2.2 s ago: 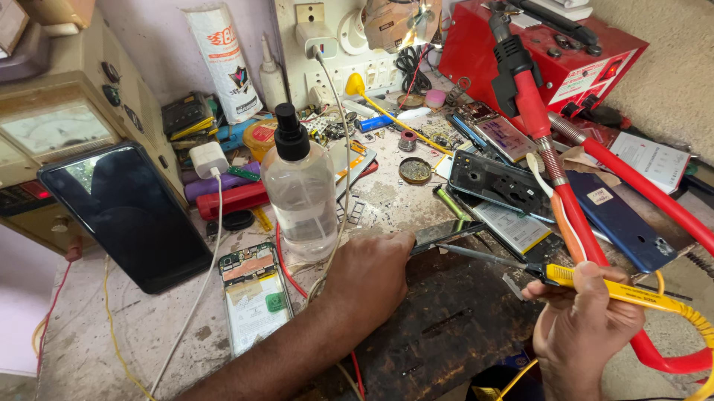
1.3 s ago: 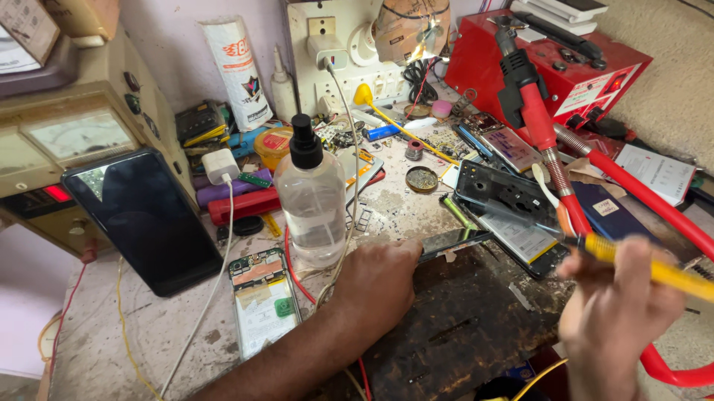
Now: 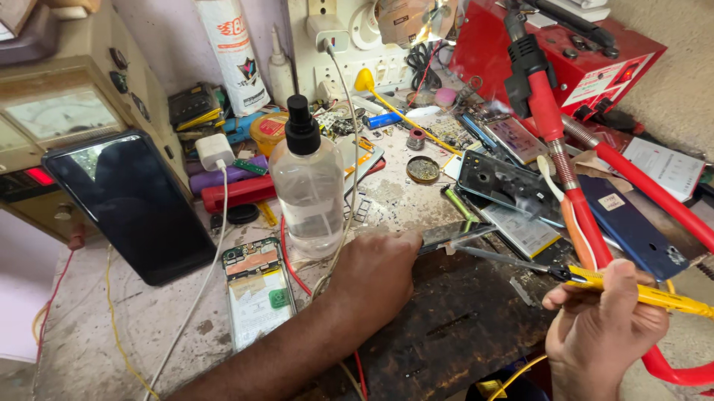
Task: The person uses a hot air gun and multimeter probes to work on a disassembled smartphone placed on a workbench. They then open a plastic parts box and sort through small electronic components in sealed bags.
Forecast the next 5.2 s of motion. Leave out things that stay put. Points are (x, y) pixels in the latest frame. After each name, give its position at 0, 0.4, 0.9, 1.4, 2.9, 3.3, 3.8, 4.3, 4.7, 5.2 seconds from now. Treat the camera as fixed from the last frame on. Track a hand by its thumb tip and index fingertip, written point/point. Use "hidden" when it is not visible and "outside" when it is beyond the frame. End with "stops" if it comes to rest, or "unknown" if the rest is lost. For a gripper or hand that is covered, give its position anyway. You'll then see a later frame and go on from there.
yellow soldering iron: (597, 281) (587, 278) (587, 277) (586, 278) (617, 180) (439, 94) (413, 93) (403, 107) (582, 157) (530, 209)
small solder wire spool: (416, 139) (416, 139) (416, 139) (416, 139) (416, 139) (416, 139) (400, 155) (384, 172) stops
left hand: (398, 260)/(408, 248) (399, 260)/(404, 254) (397, 259)/(402, 255) (396, 259)/(401, 255) (398, 266)/(404, 260) (399, 264)/(403, 257) (397, 264)/(403, 257) (397, 264)/(400, 260) (400, 266)/(403, 259) (397, 271)/(402, 265)
right hand: (623, 267)/(602, 282) (612, 264)/(593, 274) (613, 263)/(590, 275) (611, 266)/(591, 279) (656, 182)/(640, 190) (438, 128)/(426, 94) (405, 138)/(403, 92) (390, 156)/(391, 111) (607, 166)/(580, 150) (541, 198)/(545, 202)

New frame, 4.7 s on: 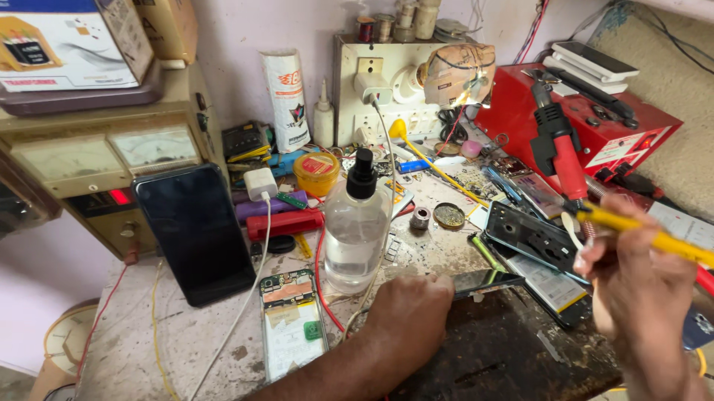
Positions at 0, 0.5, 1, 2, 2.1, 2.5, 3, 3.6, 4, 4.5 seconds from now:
yellow soldering iron: (611, 221) (559, 264) (550, 261) (549, 261) (549, 262) (559, 261) (635, 367) (607, 391) (593, 379) (591, 376)
right hand: (636, 231)/(609, 214) (570, 254)/(574, 258) (561, 250)/(556, 254) (557, 252)/(555, 255) (557, 250)/(555, 253) (573, 254)/(570, 254) (649, 377)/(642, 375) (617, 396)/(632, 396) (596, 391)/(608, 378) (595, 393)/(619, 398)

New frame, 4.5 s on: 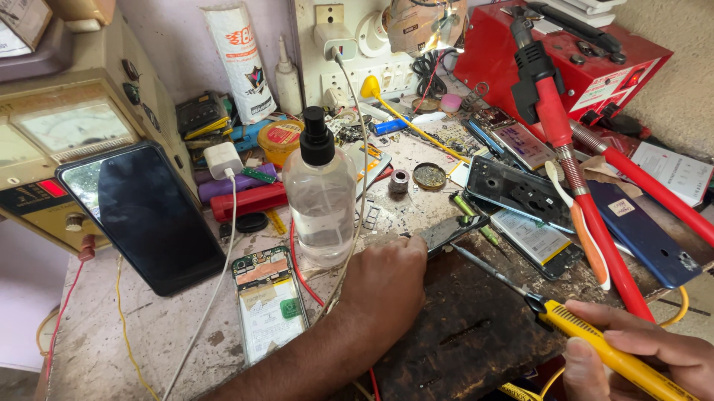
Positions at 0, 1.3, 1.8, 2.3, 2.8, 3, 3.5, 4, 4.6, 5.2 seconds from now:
yellow soldering iron: (573, 324) (586, 320) (583, 320) (581, 325) (580, 327) (585, 330) (578, 326) (633, 315) (570, 66) (508, 88)
right hand: (577, 340)/(601, 342) (598, 327)/(641, 327) (596, 326)/(639, 322) (592, 331)/(632, 338) (590, 334)/(626, 339) (593, 332)/(625, 344) (590, 335)/(630, 333) (657, 325)/(670, 337) (559, 70)/(574, 62) (511, 95)/(511, 70)

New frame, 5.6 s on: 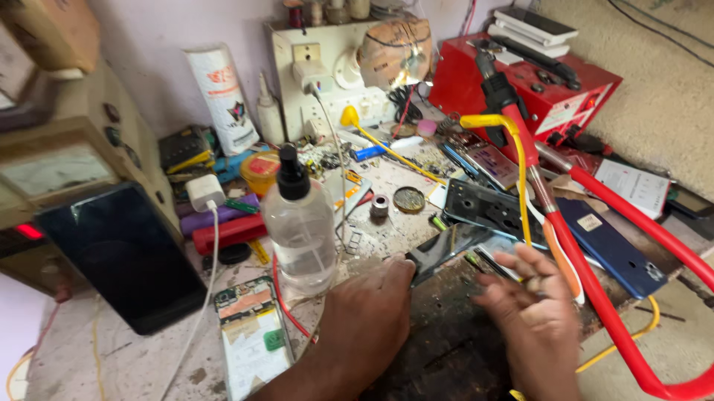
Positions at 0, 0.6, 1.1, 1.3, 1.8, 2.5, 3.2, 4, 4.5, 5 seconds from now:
black smartphone under repair: (433, 254) (456, 275) (452, 289) (436, 285) (421, 276) (409, 265) (414, 266) (418, 274) (378, 277) (396, 267)
left hand: (405, 285)/(406, 275) (433, 314)/(433, 285) (443, 370)/(436, 278) (439, 360)/(409, 257) (434, 351)/(389, 254) (408, 323)/(391, 257) (399, 312)/(402, 268) (401, 321)/(399, 272) (352, 316)/(363, 268) (370, 311)/(376, 267)
right hand: (492, 286)/(522, 248) (454, 296)/(488, 235) (465, 301)/(491, 228) (450, 308)/(471, 221) (450, 292)/(455, 247) (468, 267)/(469, 255) (484, 302)/(488, 281) (696, 309)/(706, 306) outside outside

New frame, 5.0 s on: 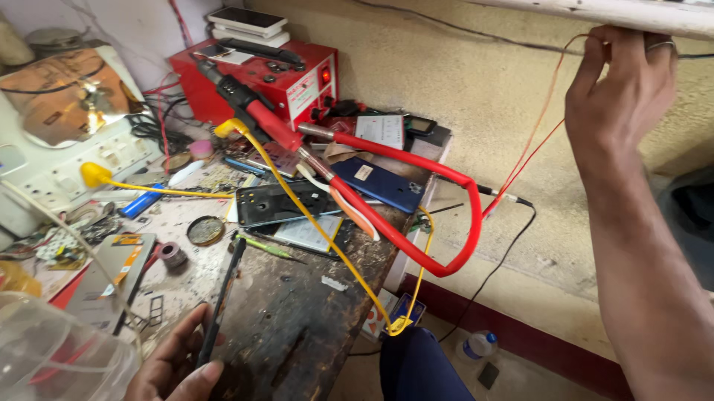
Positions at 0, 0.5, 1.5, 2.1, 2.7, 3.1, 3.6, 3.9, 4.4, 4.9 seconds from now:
black smartphone under repair: (221, 306) (176, 321) (112, 333) (120, 321) (203, 294) (211, 298) (210, 320) (218, 322) (212, 327) (209, 329)
red multimeter probe: (491, 206) (408, 381) outside hidden hidden hidden (339, 292) (316, 286) (315, 266) (345, 244)
orange multimeter probe: hidden hidden (444, 221) hidden hidden hidden (399, 295) (378, 284) (350, 257) (363, 238)
left hand: (211, 369)/(201, 319) (180, 363)/(183, 315) (133, 379)/(142, 336) (148, 373)/(138, 315) (205, 336)/(207, 297) (201, 353)/(217, 310) (204, 372)/(203, 316) (192, 375)/(197, 357) (215, 355)/(194, 347) (206, 355)/(195, 351)
right hand: (605, 48)/(604, 48) (197, 143)/(193, 132) (176, 310)/(154, 289) (416, 240)/(416, 234) (390, 280)/(388, 279) (408, 266)/(405, 265) (417, 225)/(407, 226) (342, 256)/(344, 246) (269, 309)/(270, 300) (299, 268)/(295, 279)

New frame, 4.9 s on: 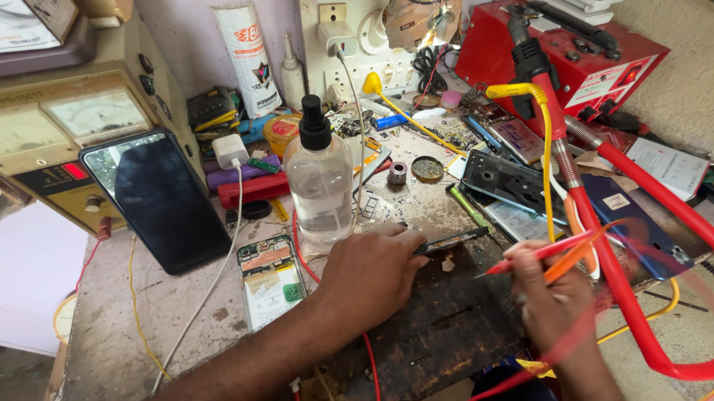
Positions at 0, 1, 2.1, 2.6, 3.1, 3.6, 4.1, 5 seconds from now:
black smartphone under repair: (435, 244) (434, 246) (433, 230) (432, 234) (430, 234) (436, 234) (435, 229) (434, 237)
red multimeter probe: (541, 254) (528, 292) (461, 281) (478, 231) (481, 232) (481, 235) (486, 229) (508, 226)
orange multimeter probe: (567, 262) (552, 318) (444, 295) (431, 290) (364, 259) (383, 218) (386, 220) (387, 210)
left hand: (423, 262)/(414, 252) (416, 260)/(413, 251) (406, 249)/(423, 227) (408, 246)/(415, 228) (409, 231)/(419, 215) (425, 225)/(414, 218) stops
right hand: (522, 247)/(504, 253) (498, 283)/(506, 269) (413, 281)/(438, 255) (443, 243)/(450, 224) (441, 244)/(451, 225) (437, 247)/(448, 223) (456, 231)/(453, 202) (483, 231)/(479, 222)

